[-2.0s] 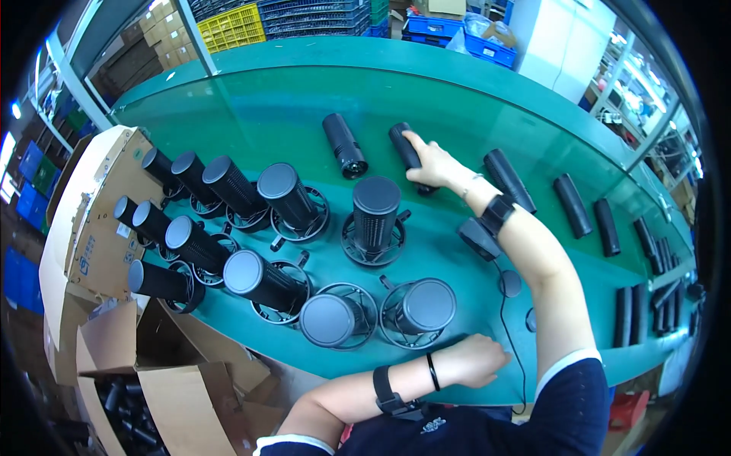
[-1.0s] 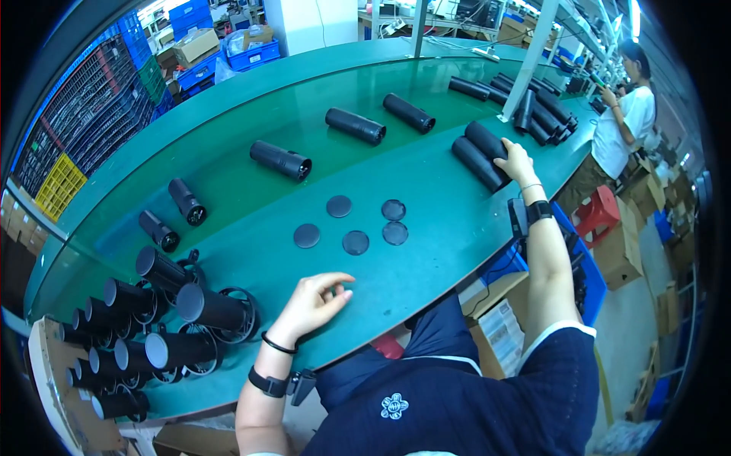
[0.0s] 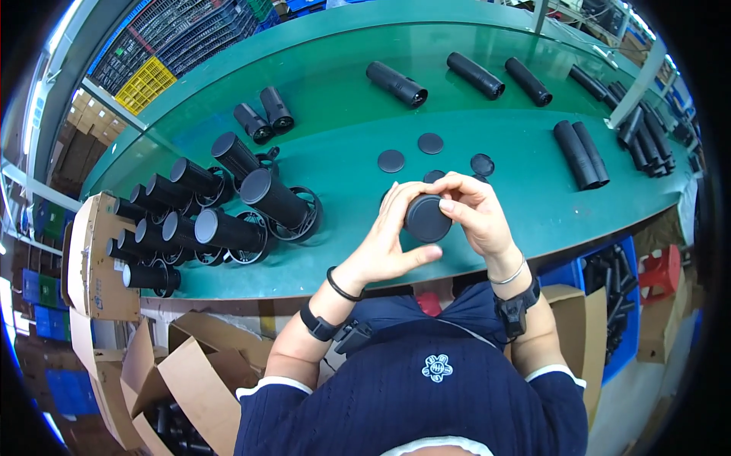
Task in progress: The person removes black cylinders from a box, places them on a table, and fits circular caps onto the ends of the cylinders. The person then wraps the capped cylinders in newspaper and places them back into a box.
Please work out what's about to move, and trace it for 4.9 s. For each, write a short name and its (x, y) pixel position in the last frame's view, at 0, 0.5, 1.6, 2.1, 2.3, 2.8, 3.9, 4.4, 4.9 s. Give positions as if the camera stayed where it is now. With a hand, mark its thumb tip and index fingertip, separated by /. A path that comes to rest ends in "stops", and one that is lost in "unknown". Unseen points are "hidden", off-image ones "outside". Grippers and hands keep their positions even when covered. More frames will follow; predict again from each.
black plastic cylinder: (427, 218) (399, 191) (342, 70) (351, 85) stops
black plastic cylinder: (574, 155) (574, 155) (574, 155) (574, 155) (574, 155) (563, 148) (411, 213) (401, 181) (397, 185)
left hand: (435, 243)/(432, 191) (415, 199)/(390, 154) (395, 183)/(395, 179) (399, 205)/(399, 192) (402, 206)/(404, 191) (437, 207)/(442, 201) (429, 224)/(409, 186) (419, 206)/(397, 157) (414, 207)/(397, 160)
right hand: (442, 206)/(431, 190) (424, 225)/(422, 167) (350, 96)/(365, 59) (360, 104)/(369, 87) (521, 121)/(528, 107) (559, 176)/(575, 153) (426, 201)/(414, 187) (426, 174)/(406, 156) (419, 180)/(404, 158)

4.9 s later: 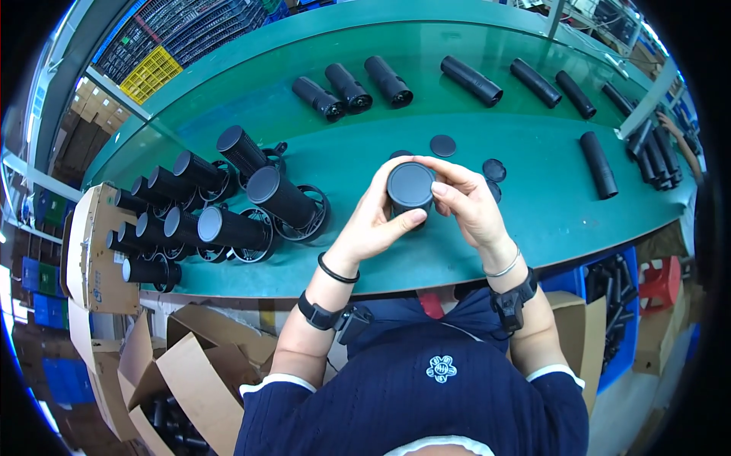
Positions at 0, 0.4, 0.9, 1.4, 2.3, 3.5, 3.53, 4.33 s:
black plastic cylinder: (410, 188) (417, 201) (411, 201) (399, 172) (391, 200) (411, 199) (415, 197) (392, 112)
left hand: (427, 213)/(411, 163) (432, 218)/(413, 167) (422, 213)/(408, 163) (413, 185)/(396, 135) (420, 209)/(399, 159) (406, 205)/(380, 157) (410, 202)/(384, 156) (378, 161)/(377, 156)
right hand: (434, 185)/(418, 161) (433, 210)/(422, 164) (409, 220)/(413, 163) (401, 182)/(411, 128) (421, 193)/(408, 157) (398, 241)/(408, 177) (398, 239)/(410, 178) (414, 166)/(423, 113)

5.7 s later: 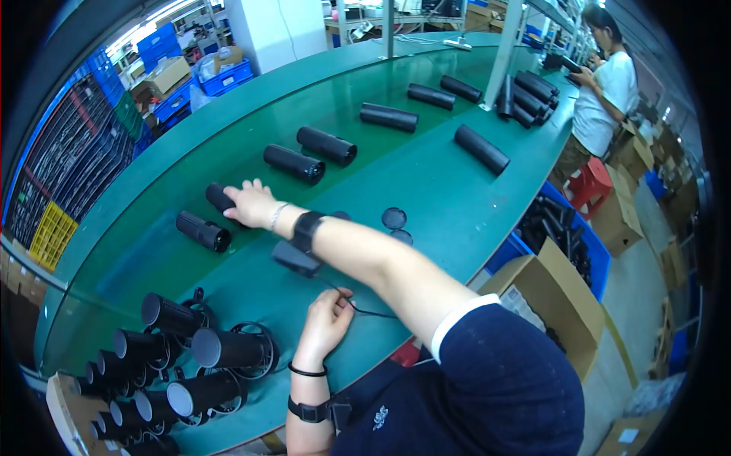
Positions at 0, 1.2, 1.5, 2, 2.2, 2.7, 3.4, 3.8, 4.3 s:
black plastic cylinder: (482, 149) (343, 275) (359, 287) (337, 281) (334, 280) (344, 298) (349, 294) (350, 285) (388, 279)
black plastic cylinder: (225, 202) (255, 185) stops
left hand: (352, 306)/(349, 296) (369, 307)/(331, 261) (382, 310)/(347, 278) (295, 299)/(312, 267) (276, 292)/(303, 259) (289, 281)/(308, 255) (281, 276)/(316, 260) (291, 288)/(319, 261) (409, 314)/(384, 268)
right hand: (230, 215)/(228, 193) (381, 253)/(345, 243) (370, 299)/(340, 286) (387, 313)/(350, 257) (374, 314)/(351, 268) (374, 324)/(363, 276) (376, 319)/(368, 273) (377, 321)/(366, 276) (372, 302)/(371, 274)

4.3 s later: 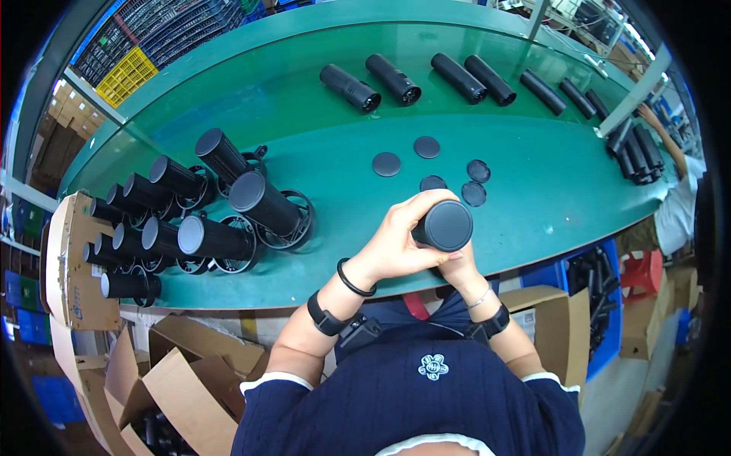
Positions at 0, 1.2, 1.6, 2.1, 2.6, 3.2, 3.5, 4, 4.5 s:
black plastic cylinder: (444, 227) (394, 205) (406, 226) (388, 181) (309, 79) (320, 88) (314, 90) (327, 88) (327, 88)
left hand: (457, 258)/(459, 200) (413, 244)/(411, 180) (424, 232)/(419, 203) (323, 162)/(352, 146) (390, 190)/(395, 185) (385, 188)/(389, 183) (384, 189)/(388, 184) (360, 187)/(368, 180) (426, 221)/(434, 212)
right hand: (423, 236)/(435, 209) (450, 218)/(442, 198) (429, 220)/(420, 186) (422, 212)/(407, 162) (328, 100)/(323, 69) (335, 115)/(330, 85) (331, 110)/(331, 83) (388, 117)/(384, 113) (513, 399)/(516, 397)

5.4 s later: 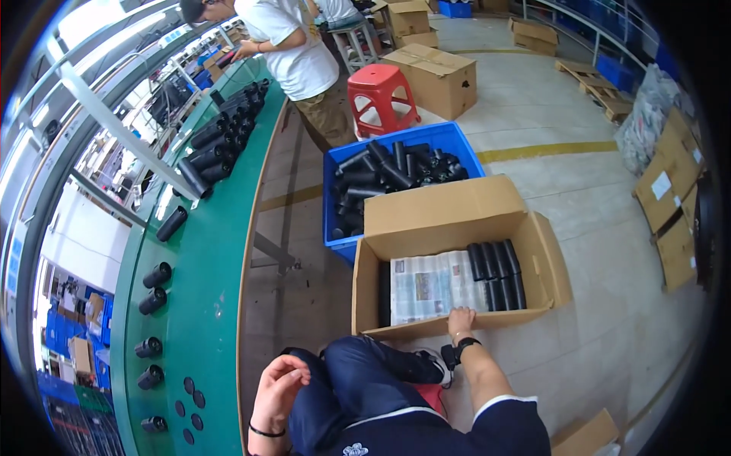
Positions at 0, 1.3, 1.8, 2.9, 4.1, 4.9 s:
bunch of black cylinders: (498, 283) (499, 297) (497, 304) (486, 266) (484, 270) (384, 250)
left hand: (297, 370)/(300, 365) (488, 299)/(481, 302) (493, 297)/(490, 303) (471, 255)/(470, 260) (470, 264)/(476, 270) (343, 250)/(366, 249)
right hand: (451, 316)/(453, 315) (515, 297)/(524, 287) (503, 299)/(499, 296) (501, 258)/(515, 254) (504, 267)/(499, 273) (412, 220)/(403, 237)

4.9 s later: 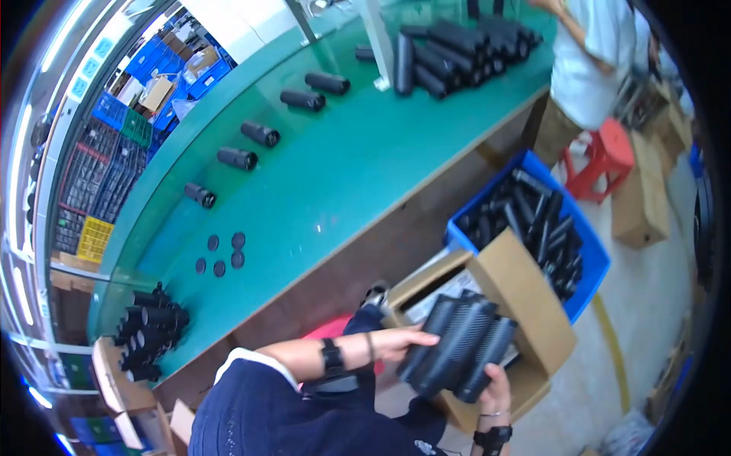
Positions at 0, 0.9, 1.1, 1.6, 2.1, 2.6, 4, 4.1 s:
bunch of black cylinders: (457, 345) (266, 213) (269, 219) (260, 209) (275, 216) (277, 217) hidden hidden
black plastic cylinder: (403, 64) (403, 64) (403, 64) (403, 64) (403, 64) (413, 51) hidden hidden
left hand: (436, 339)/(451, 334) (237, 230)/(254, 225) (233, 236)/(248, 229) (265, 236)/(245, 212) (242, 206)/(245, 207) (241, 208)/(239, 207) (390, 367)/(396, 362) (386, 364)/(392, 360)
right hand: (487, 367)/(475, 350) (275, 189)/(284, 183) (285, 193)/(300, 184) (342, 192)/(352, 189) (404, 105)/(423, 89) (421, 80)/(430, 56) (466, 404)/(467, 405) (467, 396)/(467, 396)

